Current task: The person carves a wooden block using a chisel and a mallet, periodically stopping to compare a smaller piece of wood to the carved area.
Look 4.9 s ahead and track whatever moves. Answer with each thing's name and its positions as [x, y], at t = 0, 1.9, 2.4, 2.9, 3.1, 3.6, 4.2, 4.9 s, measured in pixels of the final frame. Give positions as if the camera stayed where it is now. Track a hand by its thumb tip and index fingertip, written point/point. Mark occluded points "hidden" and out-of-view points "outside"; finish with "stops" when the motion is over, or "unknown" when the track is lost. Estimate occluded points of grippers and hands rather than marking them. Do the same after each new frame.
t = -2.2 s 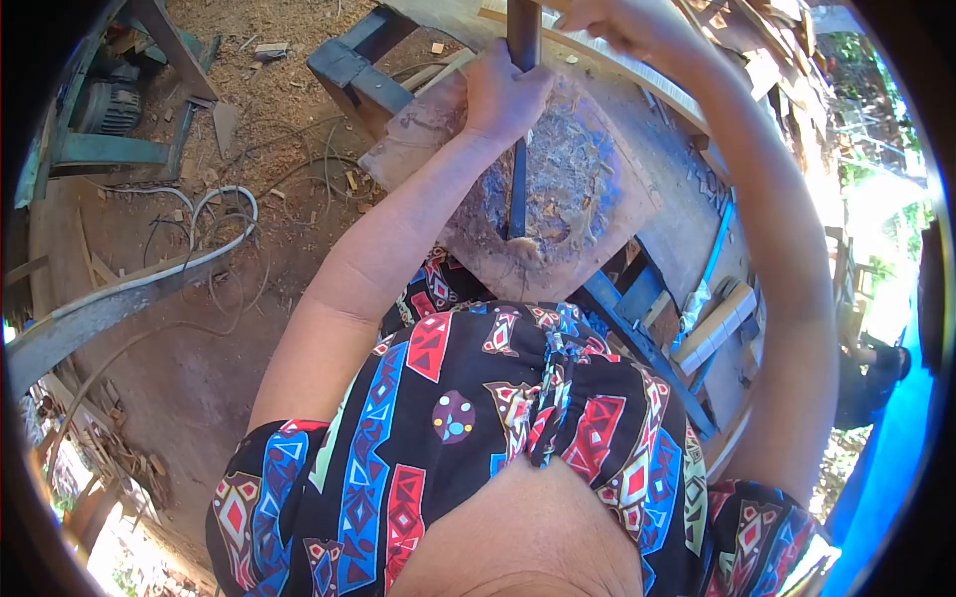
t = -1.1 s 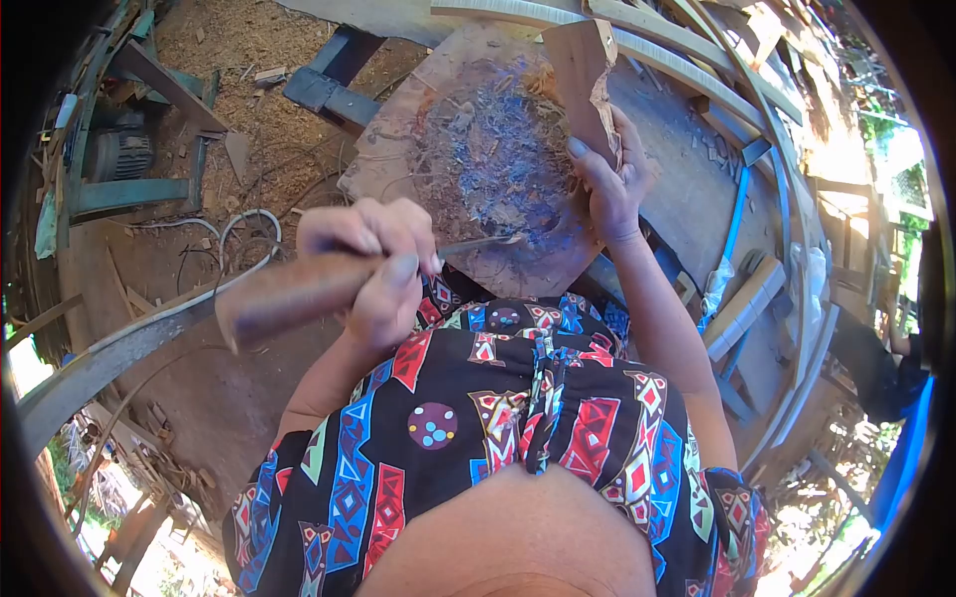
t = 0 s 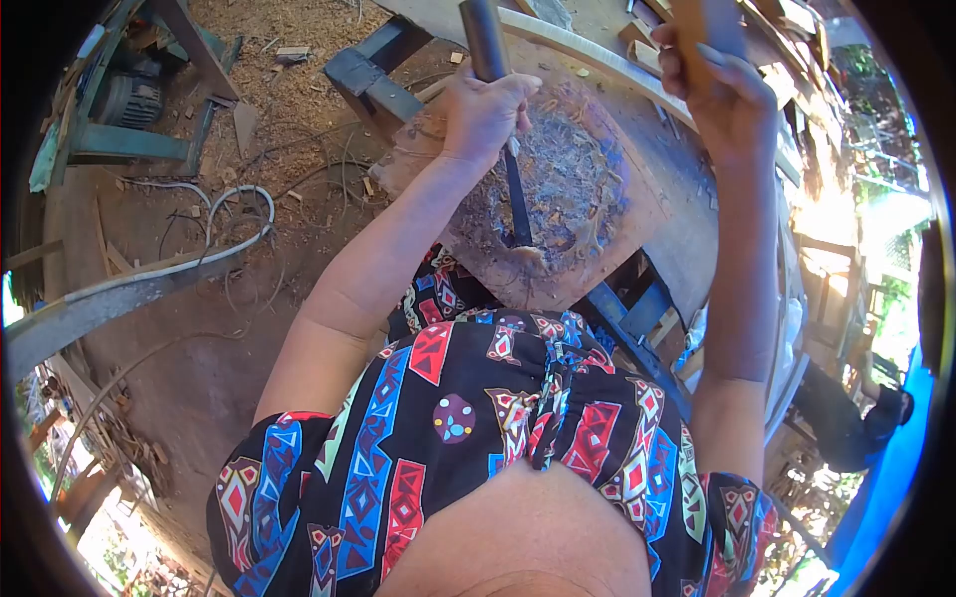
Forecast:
chisel with wooden handle: [503, 116] hidden hidden [522, 129] [520, 131] [514, 133] [439, 268] [534, 131]
wooden block used as mallet: [708, 37] hidden hidden hidden hidden [625, 114] [618, 120] [614, 113]

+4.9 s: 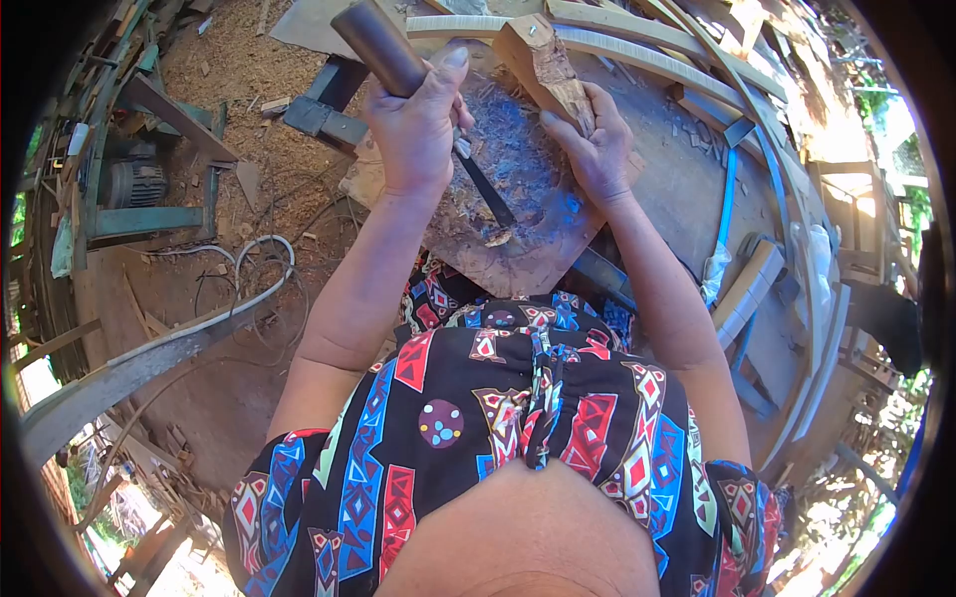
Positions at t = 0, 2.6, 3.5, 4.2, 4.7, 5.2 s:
chisel with wooden handle: [438, 119] [489, 111] [424, 114] [441, 103] [457, 98] [448, 102]
wooden block used as mallet: [544, 75] outside [576, 171] [581, 176] hidden hidden
left hand: [457, 56]/[430, 69] [512, 70]/[502, 77] [414, 43]/[397, 50] [452, 51]/[424, 46] [472, 49]/[453, 44] unknown
right hand: [546, 117]/[574, 84] outside [600, 226]/[612, 162] [595, 221]/[610, 157] outside unknown

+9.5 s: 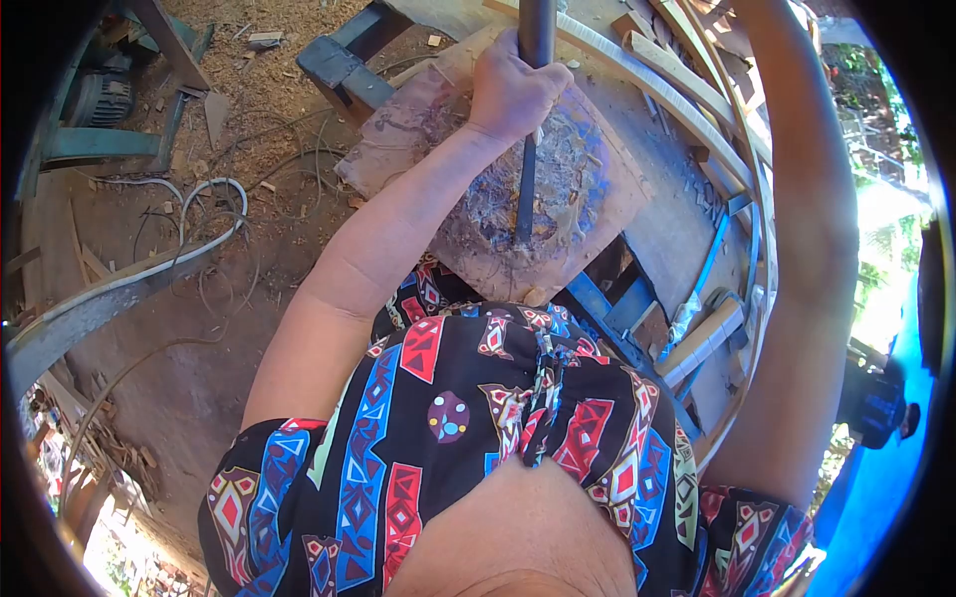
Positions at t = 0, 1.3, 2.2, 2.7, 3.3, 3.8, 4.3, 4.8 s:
chisel with wooden handle: [533, 112] [534, 118] [533, 123] [538, 128] [544, 134] [487, 111] [500, 114] [513, 120]
wooden block used as mallet: hidden hidden hidden hidden hidden [626, 110] [597, 148] [633, 46]
right hand: outside [616, 7]/outside outside/[631, 7] unknown

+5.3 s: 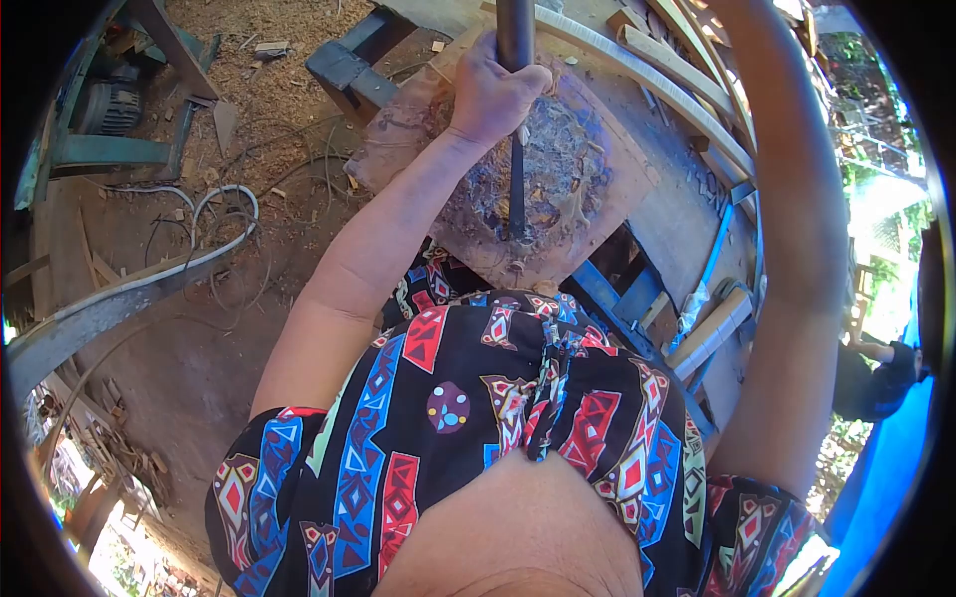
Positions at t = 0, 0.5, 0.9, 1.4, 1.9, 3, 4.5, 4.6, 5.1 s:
chisel with wooden handle: [517, 112] [522, 113] [524, 116] [528, 131] [517, 101] [527, 111] [540, 118] [538, 117] [512, 123]
wooden block used as mallet: hidden hidden hidden [580, 25] [618, 149] [611, 153] hidden hidden [656, 48]
left hand: [546, 73]/[525, 63] [552, 75]/[532, 65] [554, 79]/[534, 70] [555, 88]/[539, 79] [541, 53]/[525, 51] [556, 71]/[537, 62] [574, 82]/[555, 75] [573, 82]/[555, 74] [541, 85]/[524, 66]
right hand: outside outside outside [598, 37]/[615, 21] [615, 200]/[617, 169] [607, 205]/[615, 166] outside outside [661, 108]/[652, 102]

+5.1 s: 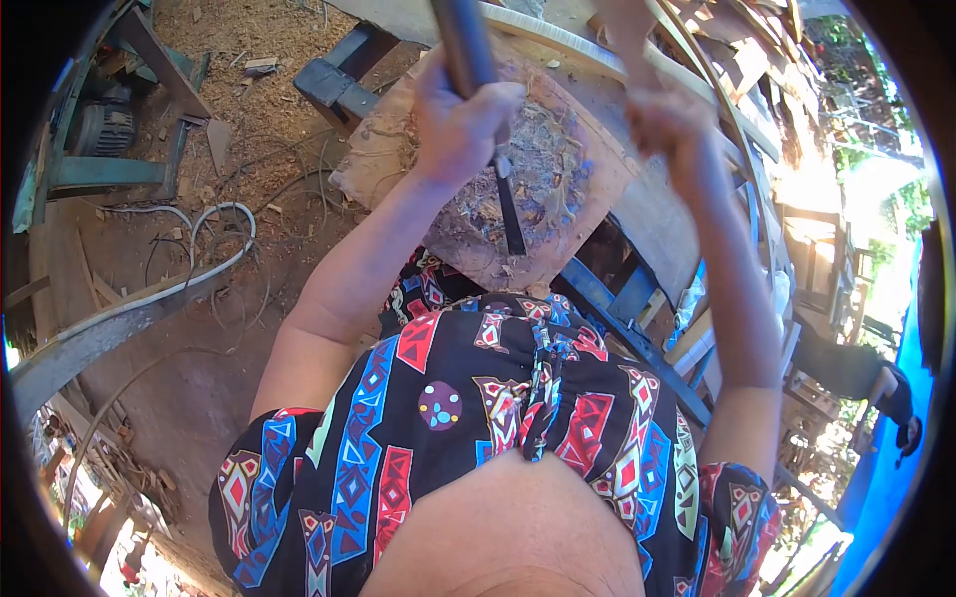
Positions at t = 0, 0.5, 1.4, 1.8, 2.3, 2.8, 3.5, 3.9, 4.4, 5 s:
chisel with wooden handle: [487, 124] [480, 116] [469, 127] [503, 117] [509, 100] [513, 100] [509, 100] [513, 103] [502, 109] [515, 112]
wooden block used as mallet: [629, 37] [582, 122] [583, 119] [583, 119] [577, 113] [581, 116] [593, 114] [594, 115] outside hidden
left hand: [513, 84]/[495, 66] [504, 67]/[485, 52] [494, 93]/[481, 59] [529, 80]/[516, 62] [545, 69]/[528, 54] [543, 64]/[526, 58] [540, 65]/[527, 53] [545, 71]/[530, 54] [536, 70]/[514, 56] [551, 78]/[528, 64]
right hand: [638, 97]/[630, 93] [589, 174]/[590, 139] [587, 170]/[591, 131] [587, 172]/[590, 131] [580, 167]/[586, 125] [585, 169]/[590, 128] [596, 164]/[598, 132] [598, 161]/[599, 129] outside outside

